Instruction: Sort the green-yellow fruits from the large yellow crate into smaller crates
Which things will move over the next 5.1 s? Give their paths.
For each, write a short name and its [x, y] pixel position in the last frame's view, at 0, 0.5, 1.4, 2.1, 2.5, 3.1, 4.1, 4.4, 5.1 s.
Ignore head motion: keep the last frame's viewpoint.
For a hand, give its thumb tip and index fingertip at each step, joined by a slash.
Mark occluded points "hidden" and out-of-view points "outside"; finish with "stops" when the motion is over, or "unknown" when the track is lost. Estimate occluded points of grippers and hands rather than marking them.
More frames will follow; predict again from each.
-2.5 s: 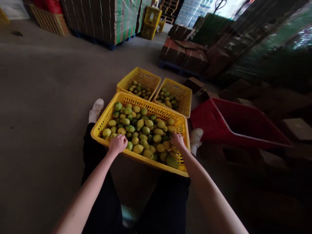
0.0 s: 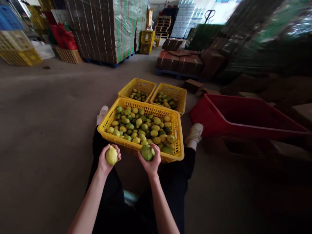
small yellow-green lemon: [112, 155] [121, 156] [124, 154] [124, 154] [124, 155] [125, 160] [122, 161] stops
large bumpy green lemon: [147, 153] [148, 153] [141, 155] [142, 157] [141, 158] [143, 158] [139, 161] [138, 163] [137, 166]
left hand: [111, 143]/[115, 148] [119, 143]/[124, 148] [120, 148]/[125, 150] [120, 148]/[125, 148] [120, 149]/[125, 148] [124, 153]/[125, 150] [123, 158]/[120, 152] unknown
right hand: [140, 150]/[149, 146] [153, 155]/[150, 145] [143, 153]/[137, 151] [137, 165]/[141, 151] [132, 170]/[142, 150] [133, 167]/[144, 148] [134, 168]/[141, 149] [131, 169]/[141, 152] [131, 170]/[137, 156]

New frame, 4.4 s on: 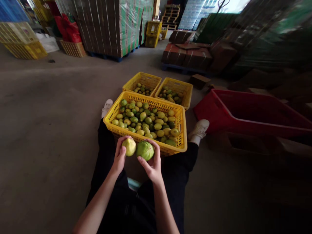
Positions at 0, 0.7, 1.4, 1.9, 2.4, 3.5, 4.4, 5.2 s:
small yellow-green lemon: [129, 149] [129, 151] [126, 151] [125, 147] [124, 145] [125, 149] [124, 157] [127, 158]
large bumpy green lemon: [145, 151] [143, 154] [146, 151] [148, 152] [144, 148] [148, 154] [149, 161] [147, 154]
right hand: [138, 156]/[147, 142] [138, 157]/[144, 145] [155, 143]/[146, 143] [152, 141]/[145, 144] [153, 141]/[144, 141] [153, 144]/[148, 143] [150, 149]/[149, 151] [148, 146]/[147, 146]

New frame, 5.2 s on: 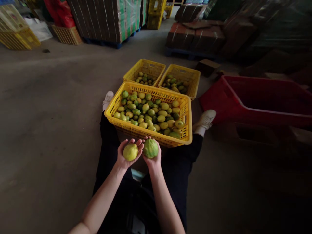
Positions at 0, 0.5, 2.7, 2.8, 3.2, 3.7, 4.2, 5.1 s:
large bumpy green lemon: [151, 148] [145, 148] [193, 71] hidden hidden hidden hidden hidden
large round green lemon: [136, 112] [136, 112] [136, 112] [136, 112] [136, 112] [139, 110] [141, 109] [118, 137]
left hand: [129, 140]/[131, 142] [128, 139]/[129, 136] [126, 147]/[127, 148] [124, 149]/[126, 150] [128, 137]/[129, 138] [143, 116]/[143, 112] [141, 107]/[142, 109] [118, 125]/[120, 123]
right hand: [151, 140]/[151, 140] [147, 141]/[143, 140] [204, 86]/[199, 88] unknown

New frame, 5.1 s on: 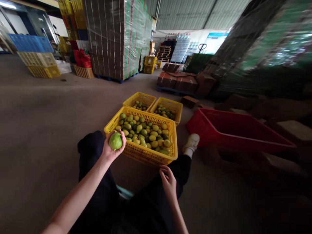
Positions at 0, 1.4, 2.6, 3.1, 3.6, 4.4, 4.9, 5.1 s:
large round green lemon: [116, 141] [124, 125] hidden [144, 124] [142, 122] [137, 118] [140, 116] [140, 111]
large yellow lemon: hidden hidden [147, 119] [154, 114] [146, 116] [146, 121] [149, 116] [150, 115]
left hand: [116, 133]/[119, 131] [122, 121]/[124, 120] unknown
right hand: [160, 170]/[159, 168] [154, 147]/[157, 145] [142, 120]/[146, 120] [152, 112]/[153, 114] [142, 118]/[147, 116] [146, 115]/[147, 121] [147, 114]/[151, 115] [147, 116]/[150, 112]

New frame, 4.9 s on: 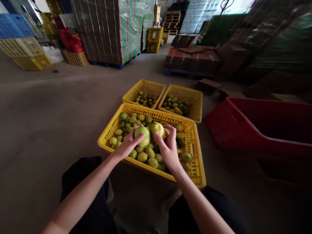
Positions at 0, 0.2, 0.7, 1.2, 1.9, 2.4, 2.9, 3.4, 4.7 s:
large round green lemon: [142, 136] [142, 133] [140, 128] [132, 139] [136, 141] [147, 137] [151, 142] [148, 142] [156, 133]
large yellow lemon: [157, 131] [160, 133] [156, 137] [159, 138] [143, 134] [132, 131] [137, 144] [135, 140] [133, 133]
left hand: [145, 133]/[143, 129] [148, 143]/[141, 124] [136, 124]/[137, 116] [132, 129]/[135, 125] [135, 127]/[138, 128] [128, 123]/[132, 121] [137, 133]/[142, 134] [133, 130]/[135, 128] [131, 128]/[139, 126]
right hand: [155, 131]/[161, 128] [155, 136]/[160, 126] [154, 132]/[155, 129] [163, 125]/[154, 130] [127, 146]/[134, 132] [137, 143]/[145, 129] [158, 132]/[148, 136] [155, 130]/[149, 136] [159, 124]/[154, 127]

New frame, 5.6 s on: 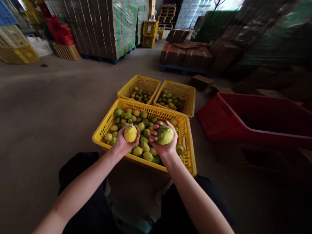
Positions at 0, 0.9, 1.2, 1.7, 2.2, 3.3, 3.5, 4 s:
large round green lemon: [165, 135] [160, 145] [155, 127] [163, 128] [162, 127] [155, 132] [151, 129] [149, 128]
large yellow lemon: [130, 133] [133, 146] [134, 129] [134, 133] [128, 136] [131, 136] [132, 131] [129, 130]
left hand: [132, 126]/[134, 126] [141, 132]/[141, 145] [131, 123]/[137, 123] [138, 125]/[138, 124] [131, 123]/[131, 130] [133, 124]/[134, 127] [128, 125]/[132, 123] [129, 117]/[132, 120]
right hand: [164, 120]/[161, 125] [155, 127]/[155, 139] [159, 119]/[156, 119] [167, 120]/[160, 118] [166, 118]/[162, 118] [154, 120]/[153, 123] [152, 121]/[149, 123] [153, 115]/[146, 119]

